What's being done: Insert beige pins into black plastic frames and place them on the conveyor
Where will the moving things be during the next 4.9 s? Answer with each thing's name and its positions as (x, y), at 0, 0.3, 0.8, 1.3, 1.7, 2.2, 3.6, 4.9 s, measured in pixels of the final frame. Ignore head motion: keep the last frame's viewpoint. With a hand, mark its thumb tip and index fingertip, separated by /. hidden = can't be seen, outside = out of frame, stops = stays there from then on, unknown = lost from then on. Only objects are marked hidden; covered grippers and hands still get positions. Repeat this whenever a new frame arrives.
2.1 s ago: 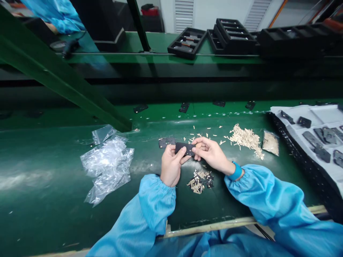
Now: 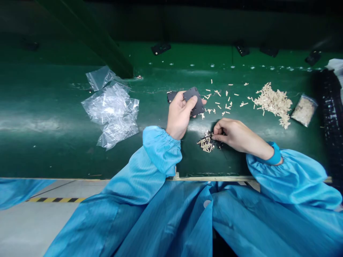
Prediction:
black plastic frame: (194, 101) (201, 108) (205, 111) (202, 110) (202, 109) (199, 103) (201, 107) (201, 106)
small pin insert: hidden hidden (215, 121) (215, 129) (216, 127) (210, 110) (211, 117) (215, 111)
left hand: (199, 94)/(194, 95) (209, 109)/(205, 108) (211, 119)/(206, 115) (210, 117)/(205, 113) (211, 116)/(206, 113) (211, 109)/(203, 109) (206, 113)/(202, 109) (208, 115)/(204, 109)
right hand: (213, 136)/(215, 136) (215, 129)/(215, 134) (216, 123)/(217, 123) (217, 130)/(216, 132) (218, 126)/(219, 128) (210, 110)/(213, 110) (212, 119)/(214, 118) (221, 110)/(219, 113)

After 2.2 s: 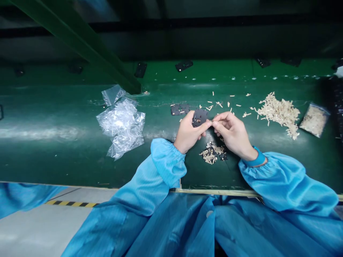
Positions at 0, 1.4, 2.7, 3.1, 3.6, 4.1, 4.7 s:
black plastic frame: (200, 118) (202, 121) (201, 120) (201, 118) (201, 118) (205, 120) (207, 122)
small pin insert: (212, 122) (213, 128) (216, 123) (215, 129) (218, 128) (214, 132) (213, 132)
left hand: (213, 122)/(205, 121) (208, 125)/(204, 120) (210, 127)/(206, 121) (214, 130)/(204, 114) (211, 124)/(205, 115) (207, 121)/(207, 123) (207, 123)/(210, 122)
right hand: (211, 123)/(215, 122) (214, 131)/(216, 130) (223, 122)/(221, 125) (218, 126)/(218, 128) (217, 133)/(222, 134) (215, 134)/(220, 136) (214, 134)/(218, 136)

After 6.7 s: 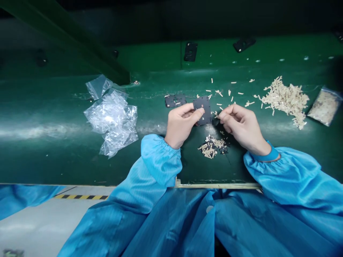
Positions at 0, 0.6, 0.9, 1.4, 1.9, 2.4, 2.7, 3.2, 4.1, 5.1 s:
black plastic frame: (203, 111) (205, 113) (206, 113) (208, 114) (204, 111) (205, 110) (206, 112) (206, 112) (209, 117) (205, 114)
left hand: (204, 110)/(205, 109) (207, 112)/(207, 108) (208, 112)/(209, 108) (211, 113)/(211, 111) (208, 109)/(197, 106) (209, 111)/(196, 107) (210, 111)/(195, 110) (210, 111)/(193, 112) (213, 116)/(197, 114) (209, 112)/(196, 113)
right hand: (218, 115)/(221, 119) (215, 121)/(218, 124) (216, 121)/(219, 126) (217, 121)/(220, 126) (225, 107)/(224, 115) (223, 112)/(227, 120) (224, 113)/(229, 122) (220, 116)/(225, 124) (222, 120)/(224, 122) (216, 117)/(221, 119)

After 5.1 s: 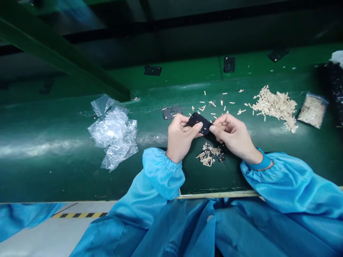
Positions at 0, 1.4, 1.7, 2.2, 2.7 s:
black plastic frame: (200, 124) (200, 124) (202, 128) (209, 131) (208, 130)
left hand: (203, 123)/(191, 124) (204, 122)/(191, 124) (207, 127)/(190, 129) (209, 135)/(195, 137) (207, 134)/(195, 135)
right hand: (210, 126)/(215, 128) (211, 128)/(213, 126) (217, 132)/(219, 128) (222, 135)/(216, 132) (222, 134)/(218, 129)

